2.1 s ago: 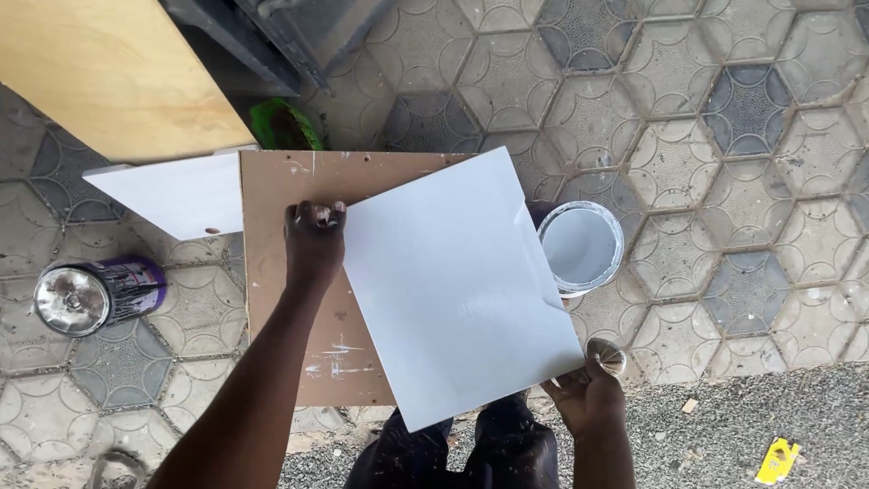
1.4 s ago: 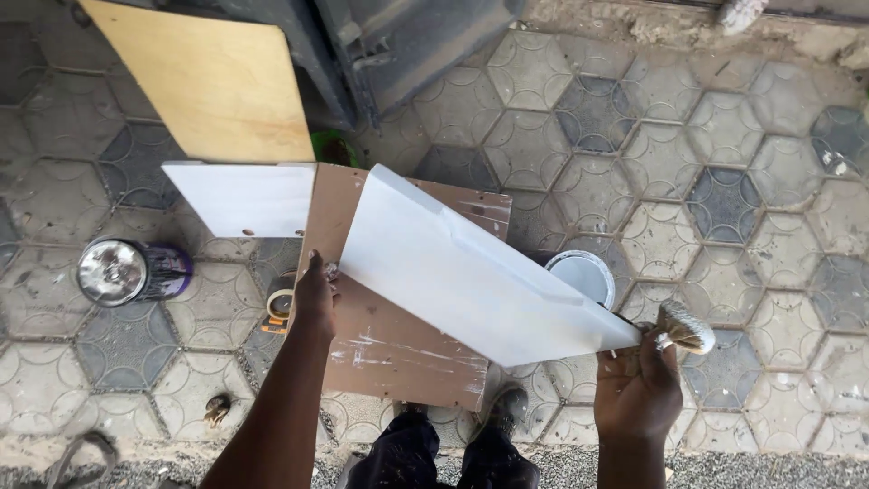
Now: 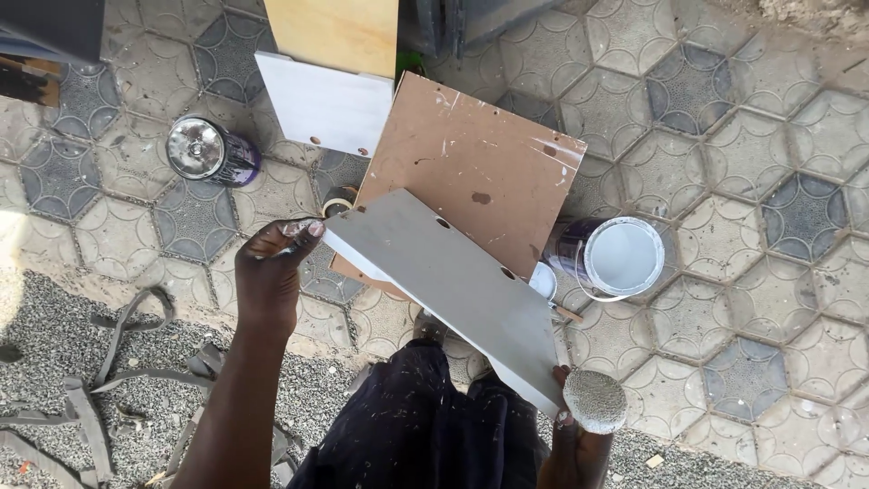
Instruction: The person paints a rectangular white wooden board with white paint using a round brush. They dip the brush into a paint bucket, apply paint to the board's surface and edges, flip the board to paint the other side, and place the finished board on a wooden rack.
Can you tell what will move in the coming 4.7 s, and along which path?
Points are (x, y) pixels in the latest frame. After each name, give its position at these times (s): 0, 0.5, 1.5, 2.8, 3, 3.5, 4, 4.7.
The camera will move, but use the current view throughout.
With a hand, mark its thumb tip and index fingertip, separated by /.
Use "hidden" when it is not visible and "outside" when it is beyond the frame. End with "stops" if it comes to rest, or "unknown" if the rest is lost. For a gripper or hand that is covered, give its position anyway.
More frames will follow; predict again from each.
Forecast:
white painted wooden board: (452, 288) (454, 281) (440, 266) (446, 258) (445, 260) (446, 259) stops
round paint brush: (593, 402) (614, 383) (590, 317) (614, 288) (612, 289) (608, 283) (602, 277) (609, 270)
left hand: (323, 231)/(314, 221) (327, 225)/(277, 255) (377, 159)/(374, 181) (395, 148)/(374, 188) (407, 164)/(380, 191) (411, 161)/(370, 185) (409, 162)/(376, 185) (388, 192)/(378, 186)
right hand: (565, 416)/(577, 382) (586, 394)/(597, 374) (558, 317)/(575, 302) (578, 291)/(620, 274) (579, 291)/(601, 280) (578, 288)/(595, 279) (578, 284)/(582, 275) (583, 280)/(587, 272)

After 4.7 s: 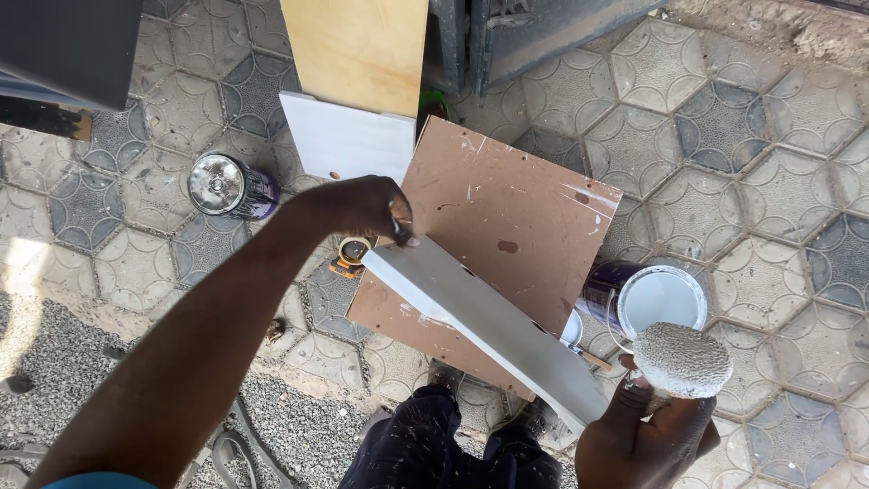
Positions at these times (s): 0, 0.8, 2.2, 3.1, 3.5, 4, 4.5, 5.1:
white painted wooden board: (486, 323) (481, 324) (495, 328) (492, 327) (502, 323) (500, 319) (527, 343) (529, 341)
round paint brush: (682, 361) (658, 376) (666, 372) (667, 316) (665, 317) (672, 312) outside outside
left hand: (416, 247)/(405, 239) (376, 251)/(375, 245) (401, 238)/(379, 244) (462, 226)/(406, 251) (429, 226)/(423, 227) (437, 205)/(423, 214) (431, 206)/(404, 214) (429, 194)/(396, 217)
right hand: (652, 374)/(652, 358) (630, 385)/(648, 363) (641, 393)/(654, 376) (649, 345)/(671, 340) (648, 343)/(671, 342) (658, 339)/(675, 339) outside outside

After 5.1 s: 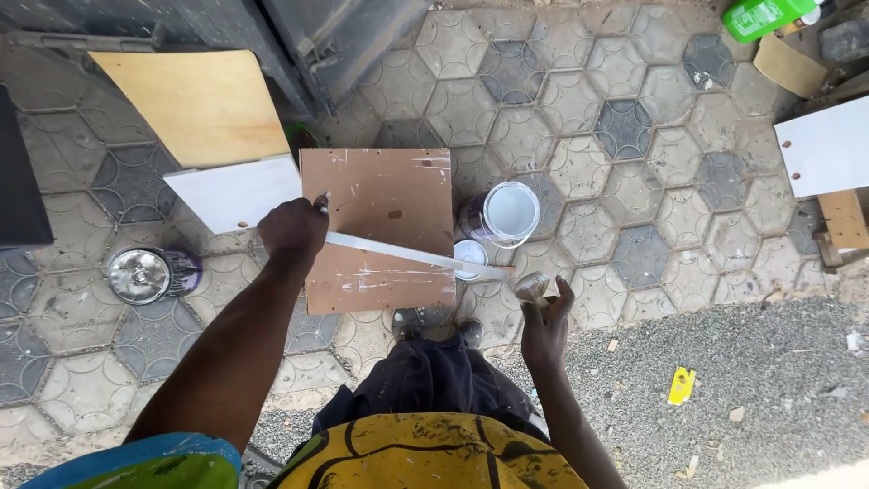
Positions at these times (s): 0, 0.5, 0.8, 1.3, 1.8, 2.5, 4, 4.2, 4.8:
white painted wooden board: (414, 255) (413, 257) (416, 258) (416, 257) (403, 250) (647, 329) outside outside outside
round paint brush: (534, 289) (466, 266) (545, 275) (529, 278) (524, 277) (782, 416) outside outside outside
left hand: (319, 200)/(307, 222) (320, 204)/(310, 221) (320, 206)/(309, 224) (320, 201)/(308, 222) (319, 242)/(314, 233) (584, 293)/(570, 272) outside outside outside
right hand: (520, 303)/(552, 282) (460, 269)/(464, 267) (542, 281)/(559, 277) (514, 288)/(511, 290) (507, 283)/(501, 294) (759, 413)/(747, 415) outside outside outside

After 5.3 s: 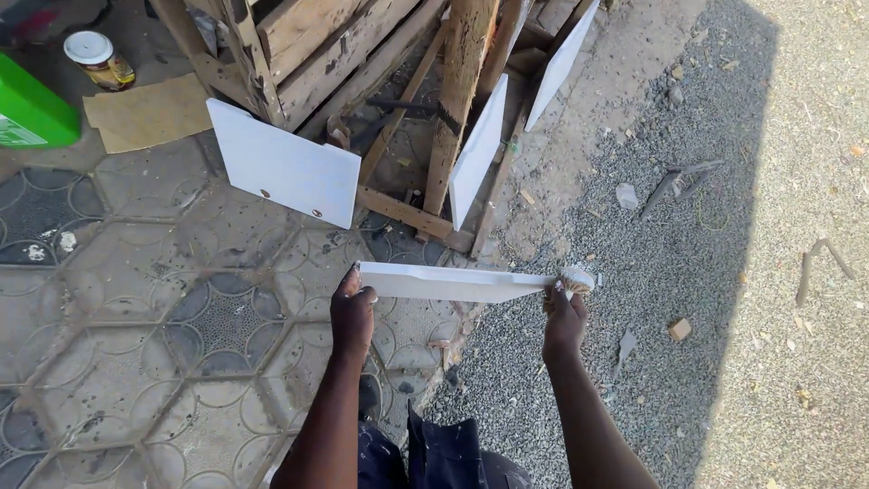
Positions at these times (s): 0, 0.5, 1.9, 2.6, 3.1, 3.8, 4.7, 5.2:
white painted wooden board: (455, 283) (443, 240) (420, 241) (420, 241) (420, 241) hidden hidden hidden
round paint brush: (574, 281) (533, 237) (486, 453) hidden hidden hidden hidden hidden
left hand: (377, 289)/(361, 262) (390, 215)/(375, 198) (408, 485)/outside unknown
right hand: (554, 292)/(555, 296) (521, 244)/(518, 252) (475, 472)/outside unknown

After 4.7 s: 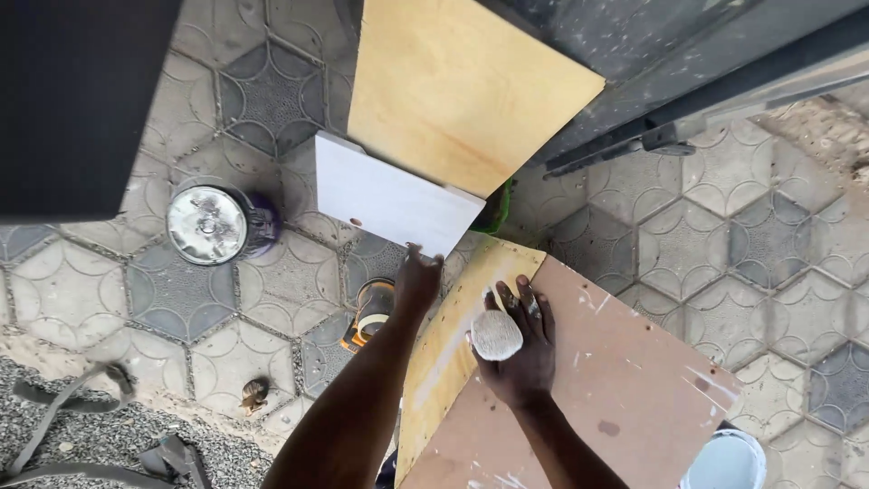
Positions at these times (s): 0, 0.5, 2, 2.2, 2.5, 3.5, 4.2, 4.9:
white board with brown, white-bordered back: (394, 198) (382, 204) (604, 438) (594, 417) (621, 440) (603, 417) stops
round paint brush: (496, 336) (495, 331) outside outside outside (704, 442) (696, 440) (696, 462)
left hand: (438, 257)/(423, 248) (421, 198)/(401, 193) outside outside (751, 471)/(781, 443) (756, 452)/(774, 404) (755, 453)/(773, 405) (749, 452)/(768, 405)
right hand: (474, 332)/(487, 293) (476, 328)/(488, 289) outside outside outside (706, 438)/(701, 439) (703, 441)/(692, 436) (713, 465)/(706, 461)

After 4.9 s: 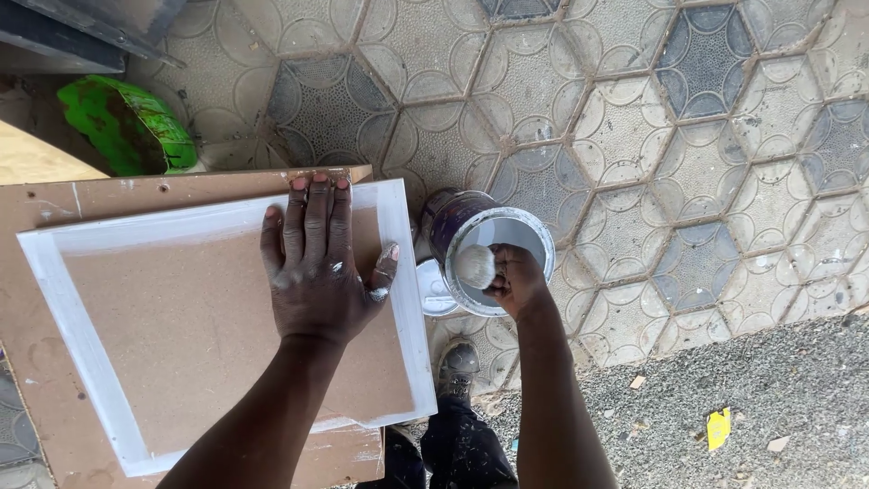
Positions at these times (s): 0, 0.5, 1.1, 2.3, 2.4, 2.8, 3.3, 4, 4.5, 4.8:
round paint brush: (477, 268) (483, 261) (491, 264) (460, 333) (460, 341) (444, 397) (437, 326) (411, 196) (417, 232) (430, 353)
left hand: (393, 247)/(344, 183) (394, 248)/(344, 184) (393, 249)/(345, 185) (397, 248)/(350, 186) (399, 249)/(348, 186) (408, 250)/(354, 183) (412, 249)/(360, 187) (399, 243)/(353, 184) stops
right hand: (494, 260)/(487, 260) (497, 261)/(492, 267) (505, 275)/(489, 269) (475, 334)/(470, 318) (477, 340)/(476, 329) (451, 397)/(449, 390) (448, 323)/(445, 330) (423, 187)/(425, 176) (432, 216)/(428, 214) (440, 354)/(442, 338)

